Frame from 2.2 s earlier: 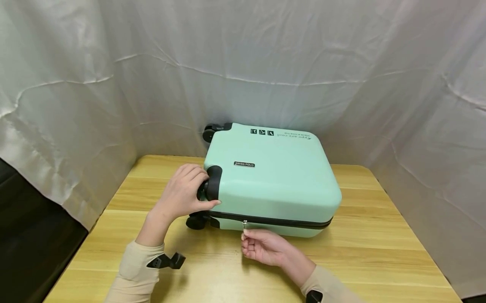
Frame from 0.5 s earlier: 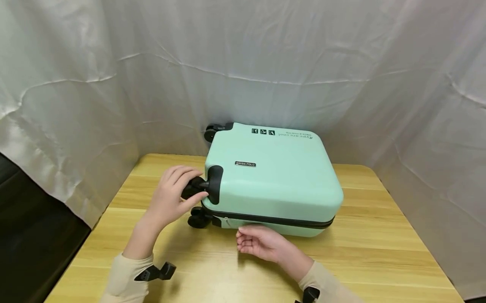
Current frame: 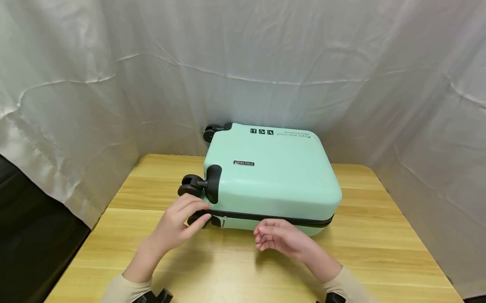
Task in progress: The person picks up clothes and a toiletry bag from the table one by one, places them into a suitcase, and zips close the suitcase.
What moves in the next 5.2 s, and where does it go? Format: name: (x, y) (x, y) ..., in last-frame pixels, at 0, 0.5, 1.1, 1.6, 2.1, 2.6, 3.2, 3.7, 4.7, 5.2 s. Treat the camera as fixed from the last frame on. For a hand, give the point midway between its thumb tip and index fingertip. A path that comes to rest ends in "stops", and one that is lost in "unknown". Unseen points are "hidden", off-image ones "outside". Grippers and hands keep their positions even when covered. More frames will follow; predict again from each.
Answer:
left hand: (212, 212) (222, 228) (227, 224) (226, 225) (221, 224) (211, 224) (204, 221) (202, 220) stops
right hand: (260, 232) (289, 210) (319, 185) (305, 189) (303, 192) (303, 193) (303, 194) (303, 193) (303, 192) (283, 189)

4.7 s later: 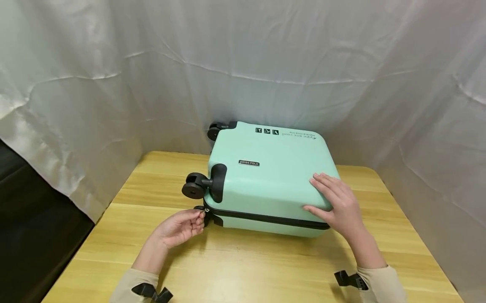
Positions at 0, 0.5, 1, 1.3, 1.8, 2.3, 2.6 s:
left hand: (202, 215) (205, 216) (208, 218) (204, 215) (184, 198) (189, 165) unknown
right hand: (309, 194) (289, 190) (256, 189) (249, 191) (276, 191) (306, 199) unknown

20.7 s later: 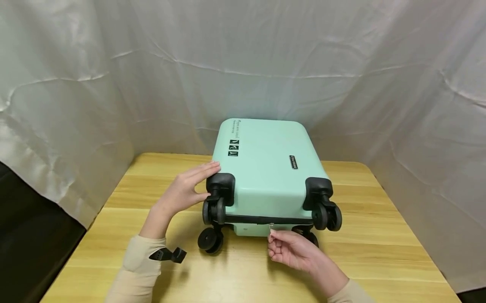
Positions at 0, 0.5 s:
right hand: (272, 235) (260, 235)

